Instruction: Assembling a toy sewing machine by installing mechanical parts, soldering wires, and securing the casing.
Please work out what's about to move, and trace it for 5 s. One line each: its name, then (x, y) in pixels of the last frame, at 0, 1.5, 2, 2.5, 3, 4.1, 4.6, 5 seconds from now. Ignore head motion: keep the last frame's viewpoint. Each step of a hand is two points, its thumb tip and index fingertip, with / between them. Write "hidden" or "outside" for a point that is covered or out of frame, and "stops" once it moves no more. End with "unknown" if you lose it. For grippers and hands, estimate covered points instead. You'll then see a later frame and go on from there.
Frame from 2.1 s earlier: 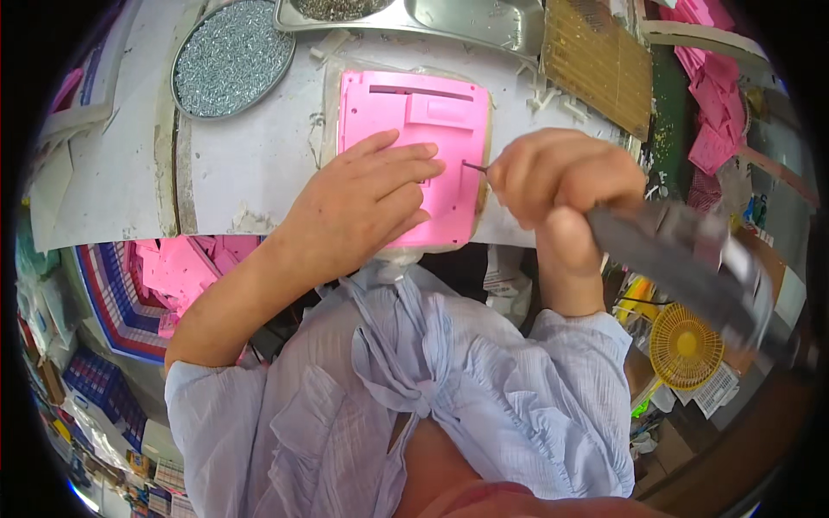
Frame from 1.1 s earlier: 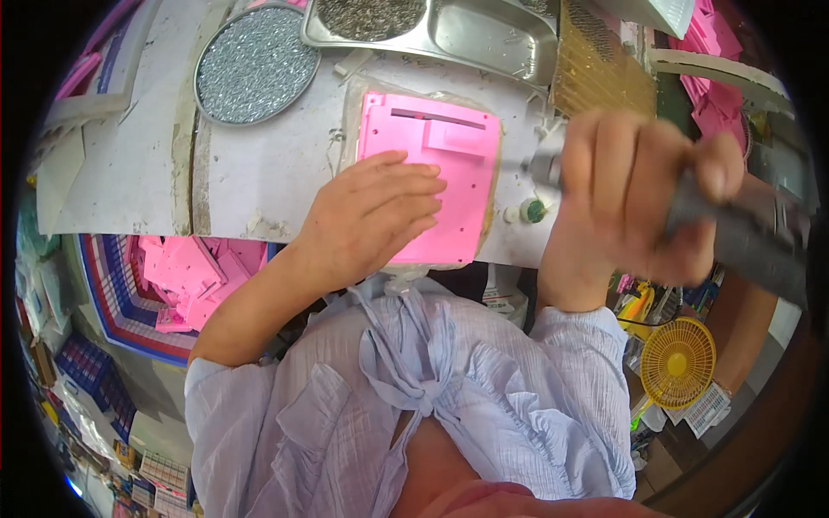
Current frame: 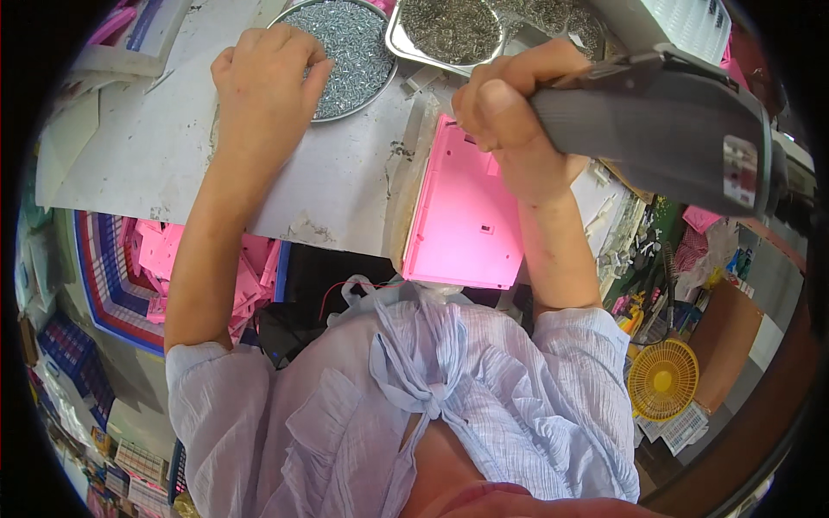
dark grey electric screwdriver: (628, 129) (595, 323) (588, 391) (533, 411) (692, 339) (644, 336) (707, 346) (717, 286)
closed pink toy casing: (469, 207) (469, 207) (469, 207) (474, 201) (485, 209) (477, 205) (277, 209) (190, 264)
left hand: (327, 63)/(318, 62) (369, 211)/(353, 215) (403, 247)/(404, 239) (411, 253)/(444, 225) (463, 238)/(506, 214) (473, 233)/(499, 206) (231, 217)/(210, 201) (192, 276)/(190, 281)
right hand: (491, 85)/(514, 88) (459, 289)/(485, 258) (519, 370)/(510, 300) (436, 366)/(458, 334) (663, 315)/(672, 266) (582, 294)/(593, 271) (702, 342)/(721, 317) (698, 267)/(702, 226)

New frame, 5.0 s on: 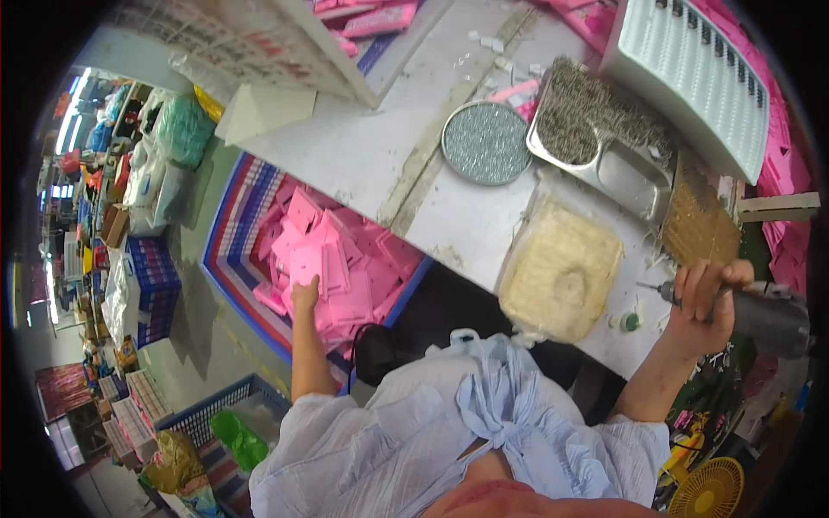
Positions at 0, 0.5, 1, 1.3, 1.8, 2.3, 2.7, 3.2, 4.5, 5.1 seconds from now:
dark grey electric screwdriver: (745, 315) (755, 300) (766, 186) stops
open pink toy casing with circuit board and wires: hidden outside outside (601, 270) (578, 312) (574, 267) stops
left hand: (315, 276)/(310, 280) outside outside (563, 259)/(587, 242) (528, 248)/(574, 220) (517, 314)/(536, 303) (521, 322)/(532, 312) (529, 327)/(544, 317) (531, 335)/(563, 334) (565, 284)/(583, 268)
right hand: (727, 300)/(728, 268) (722, 298)/(723, 258) (732, 285)/(751, 265) (629, 239)/(582, 221) (630, 283)/(608, 241) (599, 290)/(602, 270) (588, 310)/(593, 292) (562, 339)/(568, 328) (615, 308)/(621, 288) (583, 286)/(590, 278)

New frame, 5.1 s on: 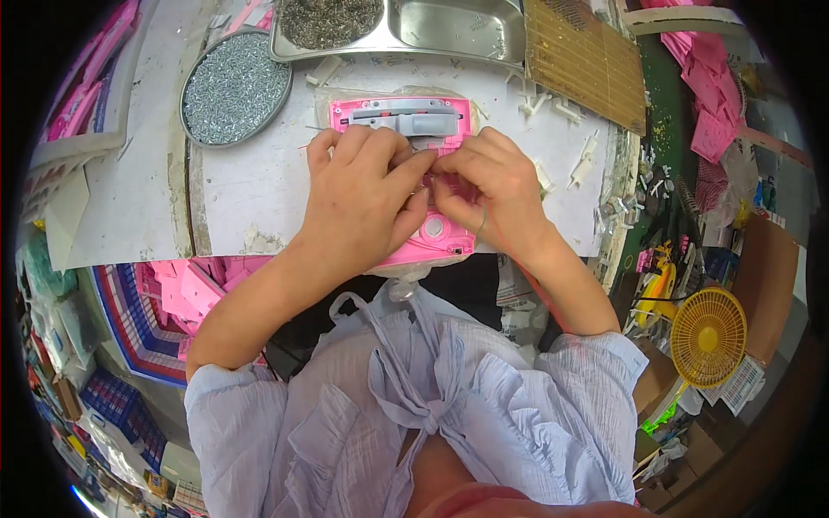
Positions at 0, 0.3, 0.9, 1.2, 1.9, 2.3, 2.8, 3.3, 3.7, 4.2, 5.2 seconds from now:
left hand: (413, 194)/(426, 164) (412, 185)/(416, 163) (414, 177)/(418, 165) (375, 178)/(377, 165) (398, 190)/(406, 168) (409, 194)/(420, 169) (400, 195)/(421, 162) (400, 287)/(423, 266) (353, 282)/(343, 284) (361, 275)/(358, 261) (361, 282)/(363, 268)
right hand: (440, 184)/(443, 171) (438, 170)/(442, 159) (439, 175)/(440, 163) (434, 163)/(442, 160) (460, 168)/(447, 156) (496, 230)/(480, 206) (474, 267)/(463, 242) (436, 315)/(414, 274) (375, 279)/(360, 248) (399, 276)/(396, 249) unknown

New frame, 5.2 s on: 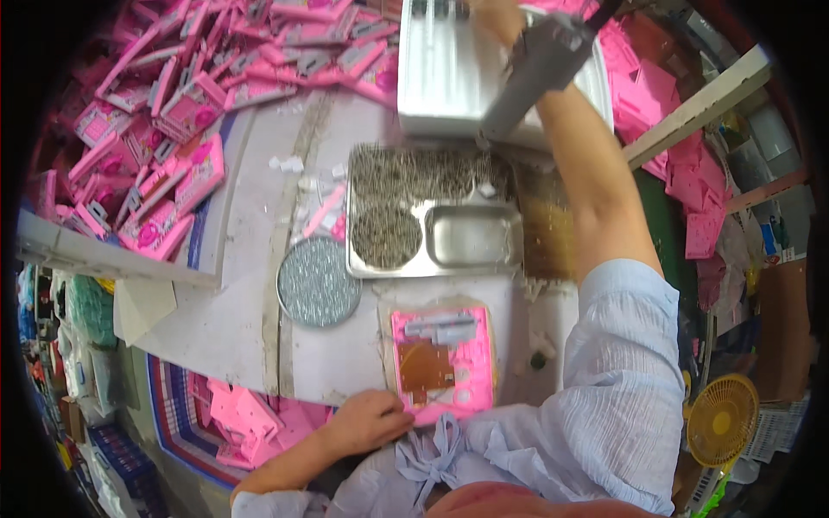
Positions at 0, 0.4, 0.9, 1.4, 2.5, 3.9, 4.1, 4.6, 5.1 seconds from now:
open pink toy casing with circuit board and wires: (443, 363) (436, 359) (431, 357) (427, 356) (438, 365) (427, 358) (436, 363) (436, 362) (432, 356)
white rectangular plastic part: (572, 322) (572, 322) (572, 322) (572, 322) (526, 375) (529, 379) (488, 370) (461, 372) (453, 371)
left hand: (406, 430)/(408, 421) (403, 427)/(405, 418) (402, 424)/(403, 415) (393, 428)/(400, 416) (425, 290)/(431, 270) (454, 363)/(460, 354) (437, 366)/(440, 360) (437, 372)/(441, 366) (437, 386)/(446, 378)
right hand: (456, 0)/outside (485, 369)/(482, 359) (464, 396)/(467, 389) (533, 364)/(529, 350) (530, 387)/(532, 362) (530, 393)/(532, 374) (502, 381)/(504, 363) (482, 388)/(483, 378) (468, 380)/(463, 367)

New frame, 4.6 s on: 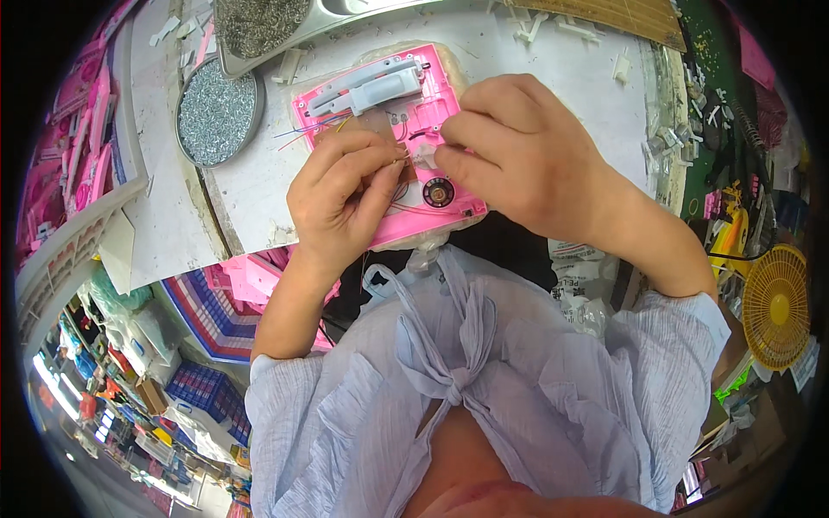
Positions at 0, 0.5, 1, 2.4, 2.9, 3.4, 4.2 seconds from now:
small silver motor: hidden hidden hidden (611, 149) (610, 140) (565, 132) (469, 180)
left hand: (396, 161)/(395, 151) (408, 185)/(413, 169) (405, 190)/(416, 177) outside outside outside (439, 214)/(428, 182)
right hand: (468, 180)/(466, 161) (454, 169)/(440, 148) (678, 126)/(690, 122) (628, 162)/(623, 156) (614, 159)/(626, 130) (571, 154)/(569, 115) (473, 210)/(451, 149)

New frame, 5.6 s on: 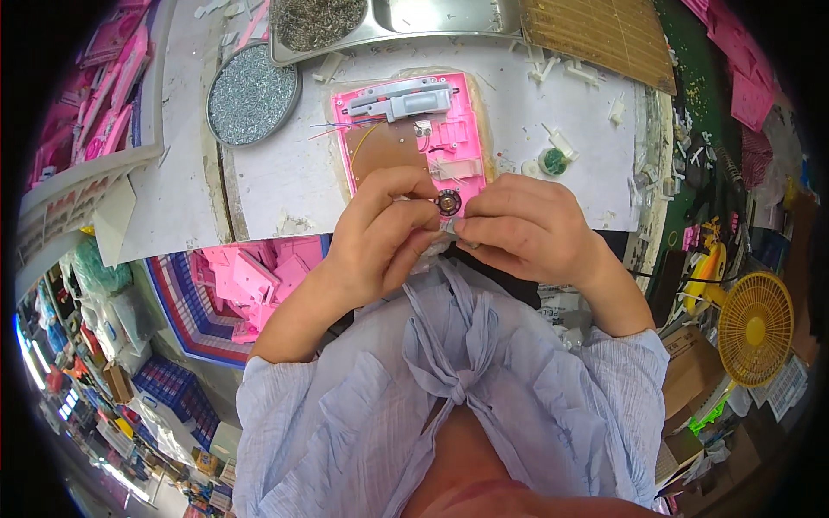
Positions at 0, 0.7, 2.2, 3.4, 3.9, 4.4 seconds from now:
small silver motor: (452, 225) (494, 150) hidden (450, 133) stops
black soldering iron: hidden hidden hidden hidden (746, 253) (605, 189)
left hand: (430, 231)/(431, 216) (384, 155)/(372, 132) (329, 173)/(322, 165) (415, 137)/(414, 127) (418, 130)/(419, 120) (440, 147)/(441, 134)
right hand: (467, 244)/(462, 229) (492, 173)/(489, 147) (393, 133)/(386, 121) (595, 163)/(607, 162) (742, 222)/(738, 221) (579, 203)/(598, 184)

